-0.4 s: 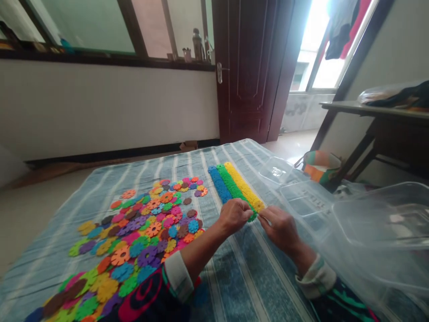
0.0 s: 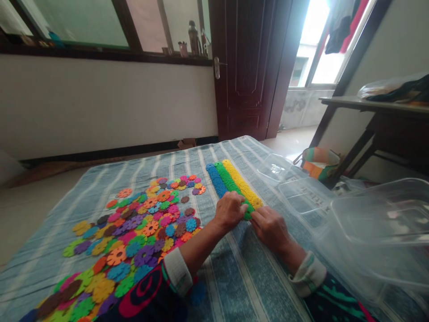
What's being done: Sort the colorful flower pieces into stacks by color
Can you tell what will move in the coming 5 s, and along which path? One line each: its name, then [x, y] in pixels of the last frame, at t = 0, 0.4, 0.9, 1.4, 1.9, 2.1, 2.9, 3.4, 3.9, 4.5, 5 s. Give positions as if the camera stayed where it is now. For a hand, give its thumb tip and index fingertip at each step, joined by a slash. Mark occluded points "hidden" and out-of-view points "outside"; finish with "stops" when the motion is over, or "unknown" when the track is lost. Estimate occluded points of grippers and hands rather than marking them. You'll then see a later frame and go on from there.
left hand: [244, 204]/[242, 209] [205, 205]/[205, 215] [144, 229]/[149, 230] [137, 234]/[142, 238] [170, 220]/[173, 224] [186, 216]/[190, 222] [228, 181]/[227, 179] [232, 179]/[229, 178] [231, 179]/[228, 177] [235, 179]/[228, 175] [235, 180]/[228, 174]
right hand: [251, 217]/[254, 224] [246, 219]/[251, 226] [245, 222]/[252, 229] [251, 221]/[254, 230] [250, 219]/[251, 227] [250, 218]/[250, 226] [249, 216]/[246, 222] [249, 215]/[246, 223] [247, 213]/[245, 221] [246, 213]/[245, 220] [245, 213]/[244, 218]

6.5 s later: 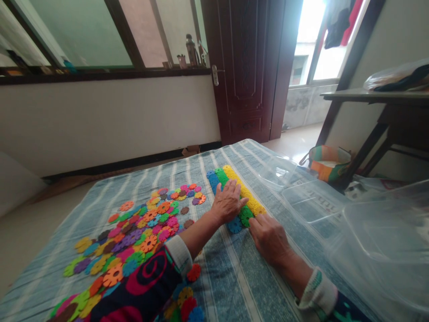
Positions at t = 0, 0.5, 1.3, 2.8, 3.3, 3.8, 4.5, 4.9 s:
green flower piece: hidden hidden hidden hidden [126, 275] [132, 267] [243, 231] [243, 242]
left hand: [246, 198]/[241, 186] [249, 202]/[243, 192] [229, 191]/[226, 185] [101, 287]/[113, 279] [127, 287]/[131, 280] [120, 285]/[128, 276] [117, 277]/[122, 271] [118, 278]/[124, 272]
right hand: [253, 225]/[252, 231] [251, 222]/[251, 229] [251, 225]/[251, 230] [147, 280]/[160, 276] [139, 270]/[138, 264] [148, 249]/[158, 251] [254, 221]/[254, 226] [259, 221]/[255, 219]

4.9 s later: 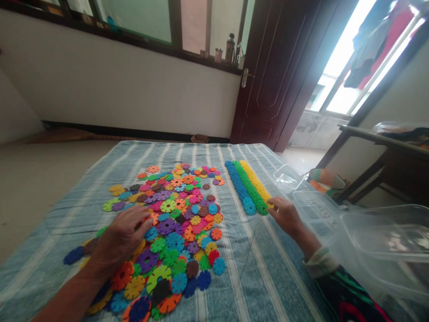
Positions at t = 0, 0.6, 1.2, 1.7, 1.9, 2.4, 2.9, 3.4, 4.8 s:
blue flower piece: hidden hidden hidden hidden hidden hidden [168, 241] [197, 230] [251, 212]
left hand: [150, 220]/[150, 218] [143, 223]/[147, 221] [187, 251]/[185, 232] [180, 241]/[189, 231] [172, 234]/[182, 227] [151, 224]/[160, 220] [151, 225]/[159, 225] [155, 225]/[161, 227] [157, 223]/[160, 219]
right hand: [268, 208]/[265, 206] [260, 219]/[261, 219] [240, 246]/[238, 244] [232, 250]/[230, 252] [212, 264]/[212, 269] [186, 229]/[188, 227] [169, 254]/[165, 242] [204, 226]/[204, 227] [252, 213]/[250, 213]

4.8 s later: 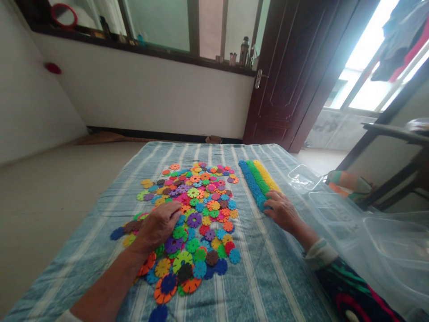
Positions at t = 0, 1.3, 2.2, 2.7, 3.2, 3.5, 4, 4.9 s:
left hand: [181, 211]/[183, 209] [181, 212]/[184, 214] [170, 209]/[178, 205] [162, 208]/[171, 203] [160, 208]/[169, 203] [161, 208]/[170, 204] [163, 208]/[171, 204] [166, 207]/[173, 203]
right hand: [266, 210]/[264, 209] [270, 201]/[268, 204] [203, 219]/[204, 215] [174, 272]/[170, 260] [192, 243]/[190, 235] [192, 243]/[192, 235] [190, 252]/[190, 252] [215, 224]/[209, 228]

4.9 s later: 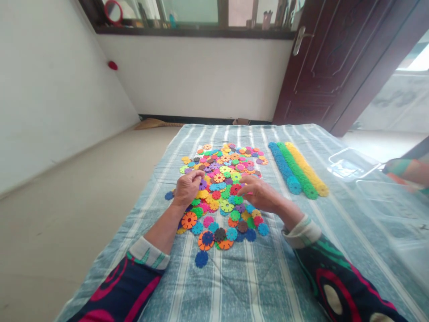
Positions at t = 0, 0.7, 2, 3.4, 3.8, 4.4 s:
left hand: [200, 177]/[206, 174] [200, 177]/[205, 175] [220, 171]/[225, 169] unknown
right hand: [243, 196]/[237, 199] [221, 215]/[220, 211] [230, 192]/[230, 199] stops

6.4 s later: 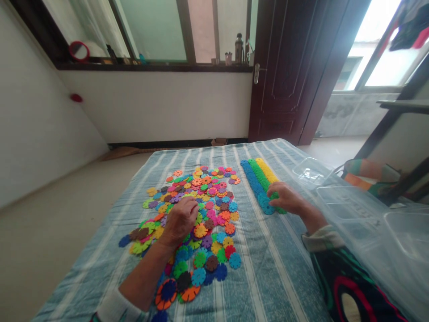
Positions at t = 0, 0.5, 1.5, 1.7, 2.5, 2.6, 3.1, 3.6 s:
blue flower piece: hidden hidden [209, 207] [208, 206] [218, 202] [225, 207] [254, 204] [268, 205]
left hand: [197, 206]/[199, 207] [197, 209]/[198, 211] [205, 210]/[206, 208] [206, 208]/[206, 207] [212, 200]/[217, 202] [220, 203]/[225, 207] [218, 212]/[219, 219] [203, 208]/[201, 209]
right hand: [270, 204]/[266, 199] [270, 207]/[264, 191] [237, 209]/[237, 215] [236, 208]/[238, 215] [233, 206]/[230, 200] [233, 205]/[231, 202] [260, 201]/[260, 206] [276, 202]/[273, 205]

